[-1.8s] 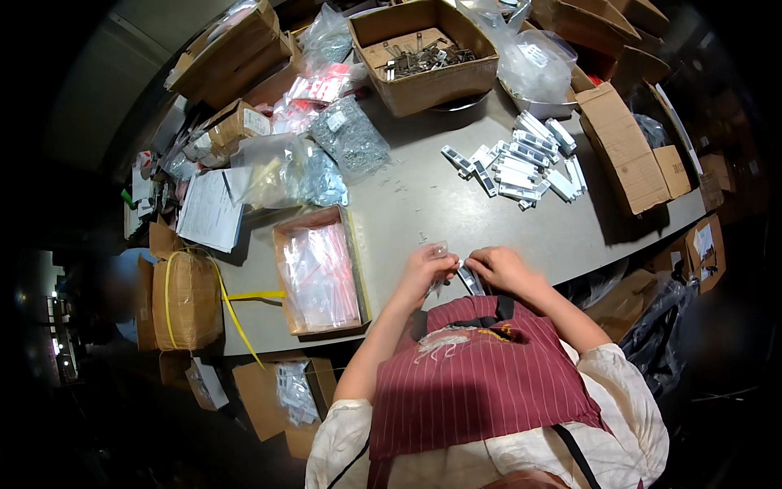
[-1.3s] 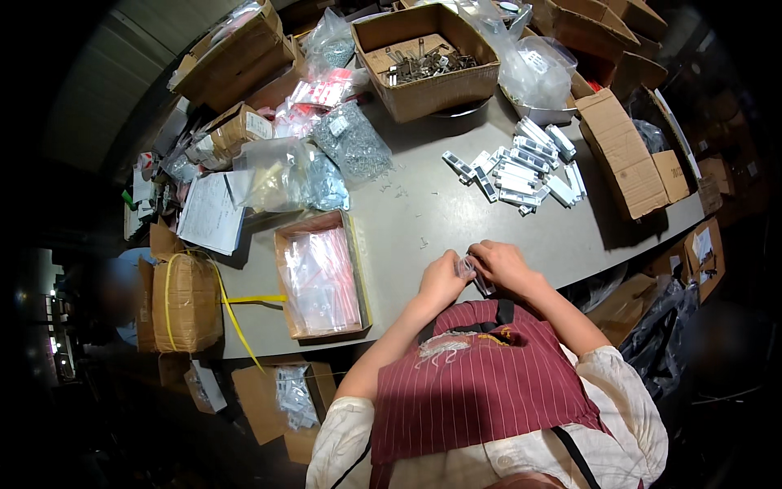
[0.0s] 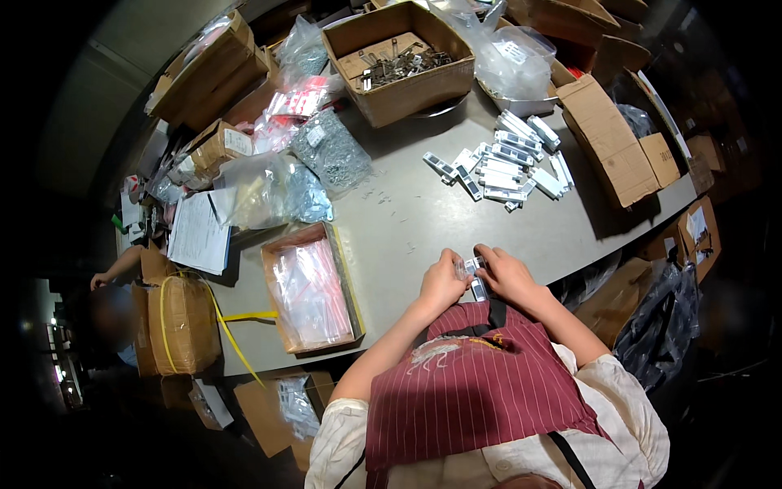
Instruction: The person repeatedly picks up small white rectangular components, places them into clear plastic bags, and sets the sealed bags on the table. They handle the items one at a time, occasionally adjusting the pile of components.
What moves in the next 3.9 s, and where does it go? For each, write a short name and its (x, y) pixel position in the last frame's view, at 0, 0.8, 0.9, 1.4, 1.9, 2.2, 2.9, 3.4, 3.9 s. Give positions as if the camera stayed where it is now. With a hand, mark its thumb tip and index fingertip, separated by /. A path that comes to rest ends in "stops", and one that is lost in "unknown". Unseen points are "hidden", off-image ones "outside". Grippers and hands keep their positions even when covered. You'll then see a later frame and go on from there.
clear plastic zip bag: (461, 267) (486, 300) (486, 302) (484, 281) (462, 300) (452, 293) (457, 296) stops
white rectangular component: (477, 285) (502, 321) (503, 320) (509, 316) (497, 319) (485, 307) (488, 311) stops
white rectangular component: (481, 269) (500, 317) (499, 318) (497, 319) (495, 320) (496, 314) (499, 317) stops
left hand: (470, 277)/(458, 265) (488, 309)/(483, 295) (489, 313)/(482, 300) (494, 296)/(492, 287) (487, 301)/(474, 299) (476, 288)/(464, 292) (481, 297)/(476, 300) (482, 299)/(479, 298) (484, 303)/(473, 305)
right hand: (480, 270)/(479, 254) (499, 306)/(505, 301) (498, 309)/(500, 306) (501, 297)/(499, 288) (494, 286)/(487, 285) (494, 281)/(485, 278) (491, 288)/(483, 279) (491, 291)/(483, 281) (489, 297)/(484, 282)

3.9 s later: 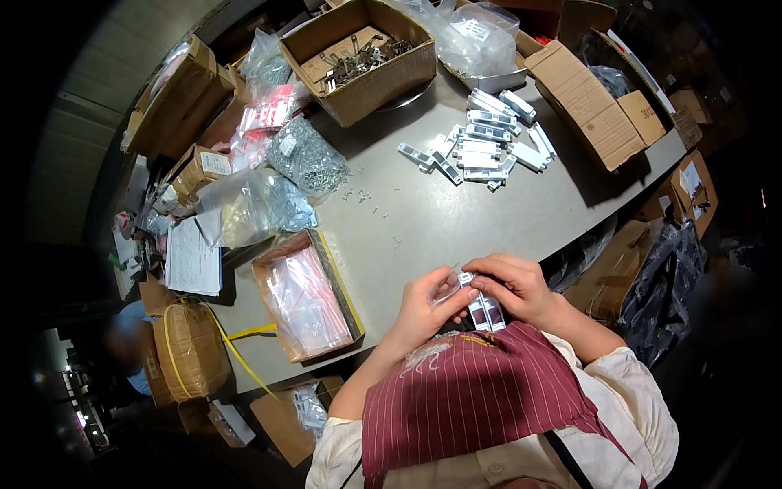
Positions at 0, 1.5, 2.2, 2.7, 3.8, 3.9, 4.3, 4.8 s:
clear plastic zip bag: (447, 289) (452, 288) (441, 247) (430, 254) (324, 375) (327, 377) (315, 424) hidden
white rectangular component: (475, 304) (442, 268) (436, 246) hidden (325, 380) (328, 381) (314, 428) hidden
white rectangular component: (491, 307) (458, 266) (450, 244) hidden (332, 373) (332, 373) (318, 420) hidden
left hand: (474, 289)/(464, 292) (482, 279)/(479, 256) (428, 233)/(434, 216) (418, 240)/(418, 238) (300, 375)/(302, 372) (299, 384)/(302, 382) (306, 432)/(302, 431) (321, 319)/(288, 310)
right hand: (478, 282)/(471, 268) (462, 259)/(451, 245) (460, 223)/(460, 215) (443, 243)/(442, 228) (328, 355)/(324, 347) (329, 352)/(323, 341) (324, 267)/(316, 259) (309, 269)/(316, 275)

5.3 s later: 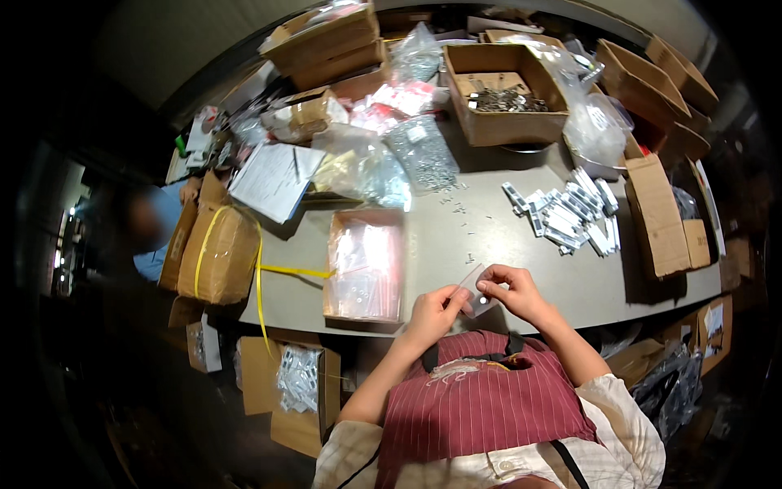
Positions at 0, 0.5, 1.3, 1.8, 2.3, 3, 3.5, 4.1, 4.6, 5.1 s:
clear plastic zip bag: (474, 291) (482, 314) (452, 285) (448, 283) (448, 281) (450, 276) (445, 283) (453, 281) (461, 275) (471, 276)
white rectangular component: (513, 196) (513, 196) (513, 196) (513, 196) (513, 196) (513, 196) (513, 196) (509, 227) (506, 255) (498, 276)
left hand: (465, 296)/(467, 296) (473, 283)/(468, 288) (454, 286)/(451, 281) (455, 283)/(450, 275) (456, 282)/(453, 273) (465, 281)/(459, 266) (459, 287)/(458, 273) (466, 282)/(464, 275) (473, 277)/(468, 271) (479, 277)/(478, 270)
right hand: (478, 290)/(477, 287) (492, 310)/(489, 313) (474, 255)/(470, 245) (476, 265)/(475, 255) (473, 273)/(477, 266) (486, 274)/(494, 263) (462, 284)/(459, 275) (515, 261)/(519, 242) (518, 226)/(527, 222) (520, 260)/(520, 239)

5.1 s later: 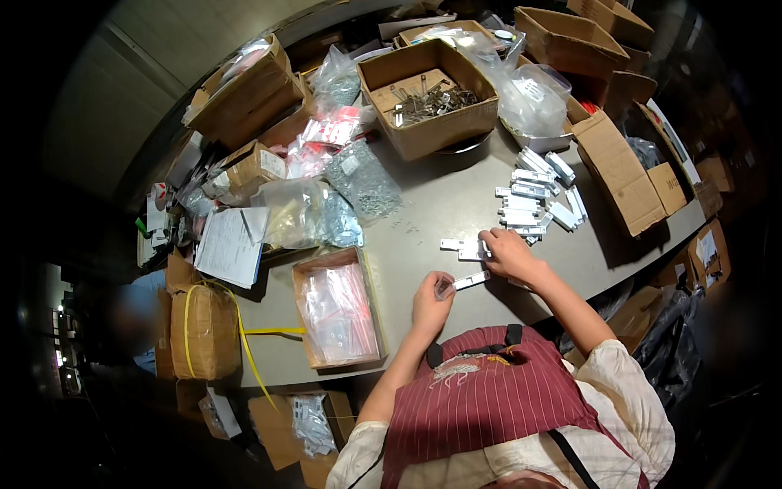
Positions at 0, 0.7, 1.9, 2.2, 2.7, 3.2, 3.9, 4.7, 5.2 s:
clear plastic zip bag: (442, 290) (419, 277) (429, 315) (431, 322) (434, 321) (448, 323) (448, 325) (442, 333) (435, 301)
white rectangular component: (470, 281) (446, 291) (459, 327) (462, 332) (465, 334) (469, 334) (447, 287) (437, 326) (432, 298)
white rectangular component: (461, 244) (435, 257) (469, 323) (473, 327) (476, 331) (481, 330) (462, 288) (449, 327) (444, 300)
white rectangular component: (474, 254) (471, 281) stops
left hand: (451, 289)/(447, 282) (443, 269)/(437, 268) (450, 307)/(447, 305) (453, 314)/(451, 313) (457, 315)/(452, 313) (465, 323)/(454, 297) (474, 318)/(469, 308) (467, 330)/(476, 297) (415, 299)/(416, 289)
right hand: (488, 260)/(482, 239) (457, 276)/(454, 255) (461, 305)/(456, 296) (466, 312)/(461, 304) (467, 314)/(464, 307) (471, 321)/(463, 307) (461, 277)/(453, 266) (457, 311)/(452, 298) (445, 290)/(447, 281)

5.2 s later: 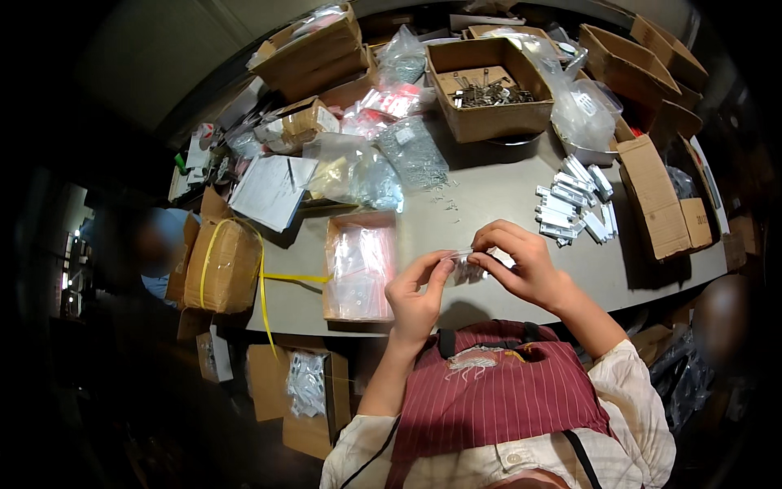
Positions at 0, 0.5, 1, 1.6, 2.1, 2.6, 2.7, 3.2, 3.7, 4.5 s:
clear plastic zip bag: (466, 268) (424, 308) (308, 361) hidden hidden hidden hidden hidden hidden hidden
white rectangular component: (461, 269) (362, 328) (304, 361) hidden hidden hidden hidden hidden hidden hidden
white rectangular component: (474, 269) (375, 328) (316, 360) hidden hidden hidden hidden hidden hidden hidden
clear plastic zip bag: hidden hidden hidden (387, 254) (449, 285) (483, 309) (488, 319) (489, 315) (472, 296) (482, 287)
left hand: (446, 263)/(448, 255) (410, 298)/(408, 296) (297, 364)/(297, 363) (343, 307)/(331, 295) (425, 283)/(423, 277) (475, 302)/(476, 297) (482, 303)/(484, 299) (488, 300)/(486, 298) (475, 298)/(472, 278) (482, 279)/(484, 270)
right hand: (477, 258)/(481, 249) (428, 300)/(427, 291) (366, 270)/(377, 261) (374, 241)/(382, 242) (460, 282)/(461, 273) (493, 301)/(491, 281) (493, 306)/(493, 286) (503, 313)/(499, 292) (495, 331)/(474, 308) (549, 248)/(554, 239)

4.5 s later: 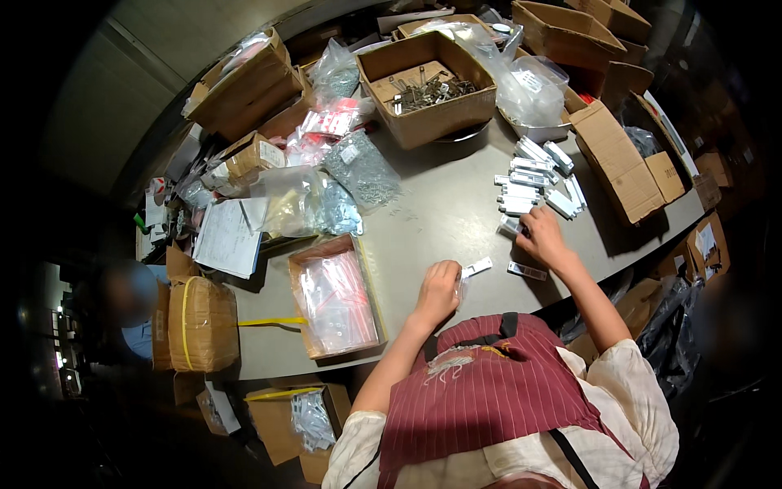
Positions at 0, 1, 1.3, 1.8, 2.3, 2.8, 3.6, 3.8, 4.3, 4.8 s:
white rectangular component: (475, 268) (461, 266) (461, 272) (472, 277) (471, 273) (461, 270) (451, 285) (472, 270) (450, 274) (448, 272)
clear plastic zip bag: (459, 290) (446, 284) (436, 284) (460, 286) (465, 283) (457, 282) (439, 291) (460, 293) (454, 316) (450, 315)
white rectangular component: (512, 225) (466, 252) (477, 263) (479, 250) (469, 261) (469, 269) (463, 276) (474, 266) (452, 275) (448, 274)
white rectangular component: (510, 232) (482, 229) (474, 229) (484, 225) (484, 225) (484, 225) (484, 225) (484, 225) hidden hidden
left hand: (458, 282)/(458, 273) (440, 278)/(442, 267) (442, 280)/(444, 267) (464, 283)/(462, 273) (465, 282)/(463, 276) (456, 282)/(453, 272) (447, 291)/(445, 275) (465, 300)/(463, 286) (460, 284)/(474, 301) (451, 280)/(473, 302)
right hand: (520, 235)/(523, 226) (473, 255)/(475, 249) (490, 237)/(491, 226) (500, 255)/(486, 243) (478, 267)/(466, 254) (477, 283)/(466, 260) (467, 280)/(465, 268) (460, 277)/(467, 271) (444, 250)/(450, 252) (442, 249)/(440, 244)

